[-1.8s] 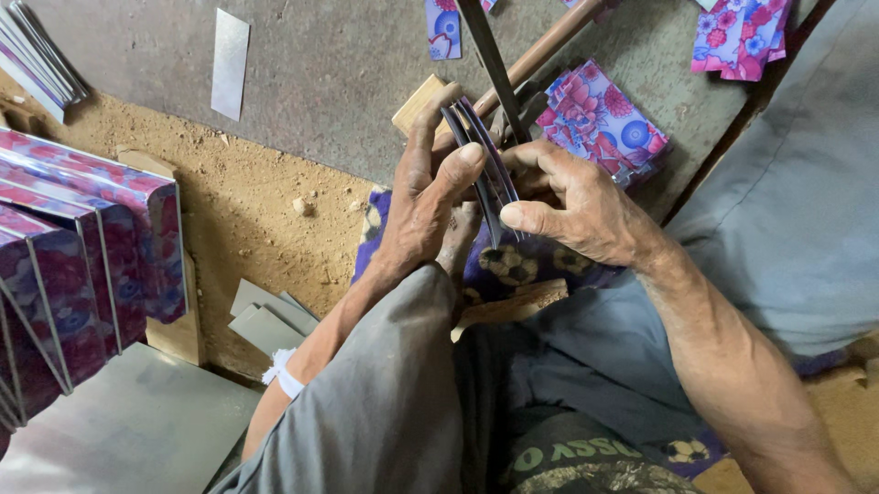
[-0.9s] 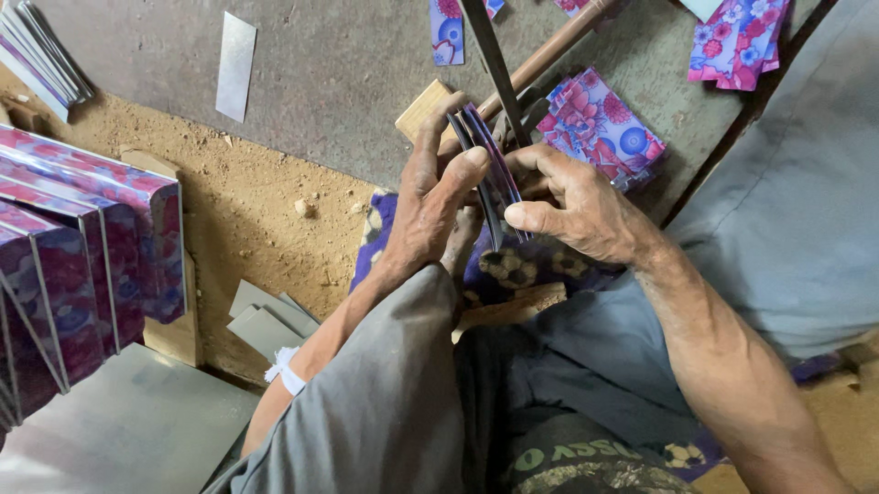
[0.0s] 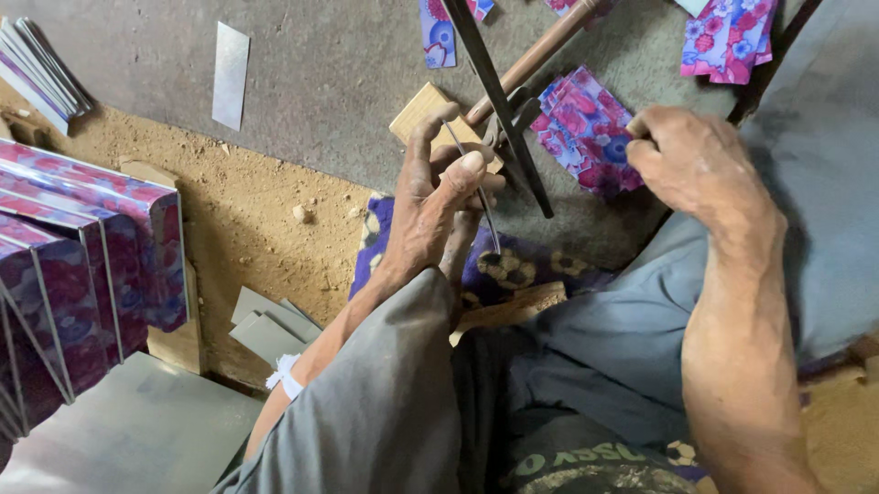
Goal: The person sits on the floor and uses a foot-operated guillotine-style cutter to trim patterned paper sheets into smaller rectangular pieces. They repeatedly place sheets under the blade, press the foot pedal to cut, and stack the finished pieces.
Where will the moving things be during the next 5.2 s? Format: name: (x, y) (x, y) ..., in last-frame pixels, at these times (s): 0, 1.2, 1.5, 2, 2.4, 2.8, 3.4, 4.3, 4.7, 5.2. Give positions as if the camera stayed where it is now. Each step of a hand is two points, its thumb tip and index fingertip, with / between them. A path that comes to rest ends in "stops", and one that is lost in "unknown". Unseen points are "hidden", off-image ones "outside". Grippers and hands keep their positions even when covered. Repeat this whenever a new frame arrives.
stack of purple floral strips: (585, 130) (585, 130) (585, 130) (585, 130) (614, 105) (594, 113) (572, 125) (569, 137) (604, 88) (617, 67)
small bunch of purple floral strips: (471, 178) (474, 173) (470, 173) (638, 106) hidden hidden hidden hidden hidden hidden
left hand: (473, 159)/(451, 105) (469, 160)/(447, 106) (476, 162)/(449, 112) (494, 169)/(500, 140) (537, 206)/(534, 178) (538, 201)/(534, 172) (541, 204)/(535, 176) (544, 205)/(544, 170) (534, 198)/(531, 167) (534, 199)/(536, 166)
right hand: (635, 142)/(638, 130) (497, 238)/(491, 186) (500, 224)/(497, 184) (671, 107)/(663, 90) (609, 109)/(651, 64) (576, 134)/(615, 100) (564, 146)/(611, 93) (555, 147)/(598, 112) (593, 119)/(626, 103) (606, 95)/(636, 74)

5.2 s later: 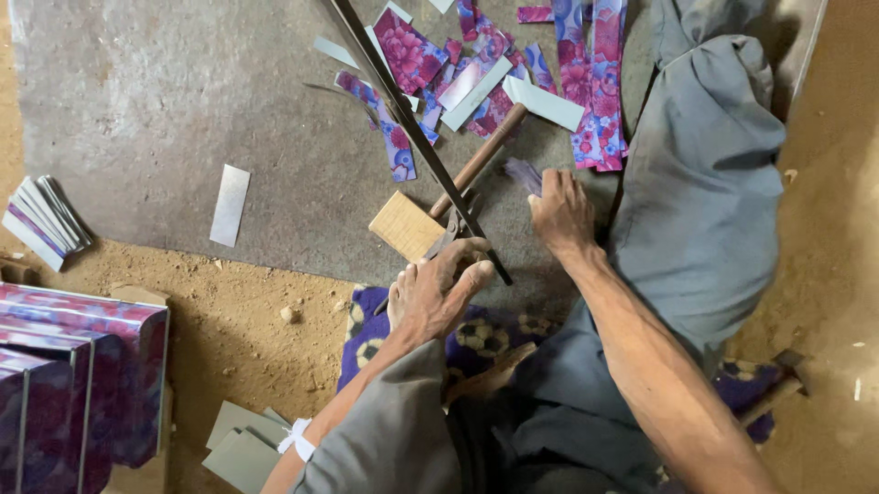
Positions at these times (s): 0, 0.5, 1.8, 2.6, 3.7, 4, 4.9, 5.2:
stack of purple floral strips: (525, 176) (556, 209) (543, 218) (420, 261) (211, 282) (202, 287) (208, 293) (206, 312)
left hand: (489, 270)/(486, 248) (536, 234)/(539, 178) (524, 232)/(527, 202) (419, 286)/(397, 261) (239, 296)/(203, 295) (229, 296)/(179, 296) (236, 304)/(173, 305) (251, 263)/(216, 256)
right hand: (528, 197)/(545, 182) (537, 213)/(544, 191) (547, 227)/(559, 214) (464, 225)/(456, 213) (506, 287)/(502, 263) (503, 293)/(502, 265) (494, 292)/(498, 264) (492, 292)/(496, 266)

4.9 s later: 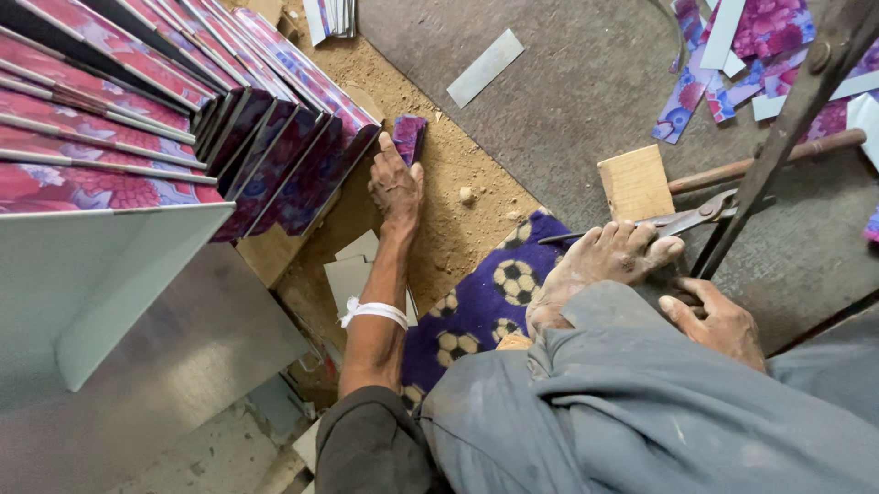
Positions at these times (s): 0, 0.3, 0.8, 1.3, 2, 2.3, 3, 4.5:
narrow grey metal strip: (485, 67) (485, 67) (501, 85) (646, 203) (666, 232) (665, 233) (675, 246) (766, 138)
bunch of grey metal sheets: (360, 277) (360, 277) (360, 277) (360, 277) (386, 269) (395, 265) (515, 126) (515, 126)
grey rectangular metal sheet: hidden hidden hidden hidden hidden (396, 273) (500, 147) (697, 137)
left hand: (419, 165)/(379, 133) (465, 137)/(446, 114) (506, 95)/(484, 88) (577, 228)/(565, 204) (388, 265)/(344, 253) (385, 261)/(373, 257) (474, 132)/(449, 108) (708, 115)/(704, 74)
right hand: (666, 305)/(682, 282) (664, 303)/(679, 283) (680, 295)/(691, 278) (671, 204)/(672, 205) (687, 241)/(690, 251) (685, 244)/(687, 253) (696, 252)/(694, 253) (682, 225)/(744, 161)

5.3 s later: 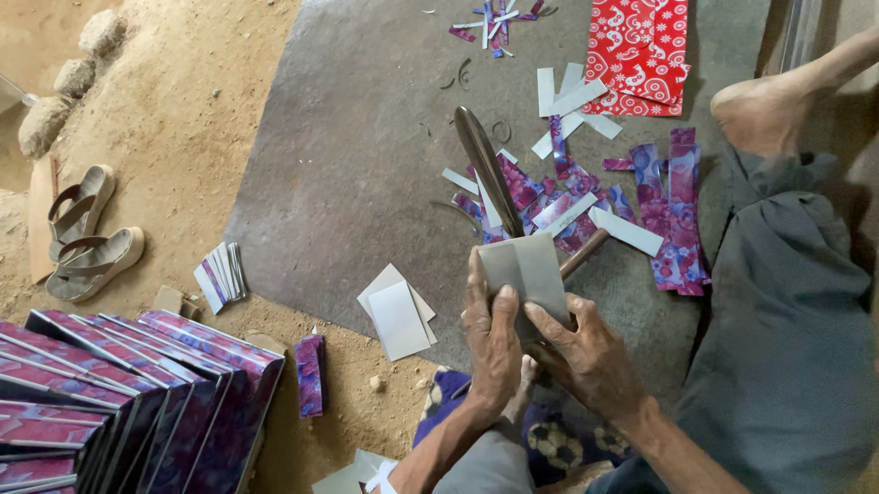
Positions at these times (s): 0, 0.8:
narrow grey metal strip: (543, 281) (418, 120)
grey rectangular metal sheet: (516, 285) (400, 112)
left hand: (506, 290)/(477, 250) (382, 106)/(397, 39)
right hand: (533, 354)/(531, 307) (556, 355)/(564, 345)

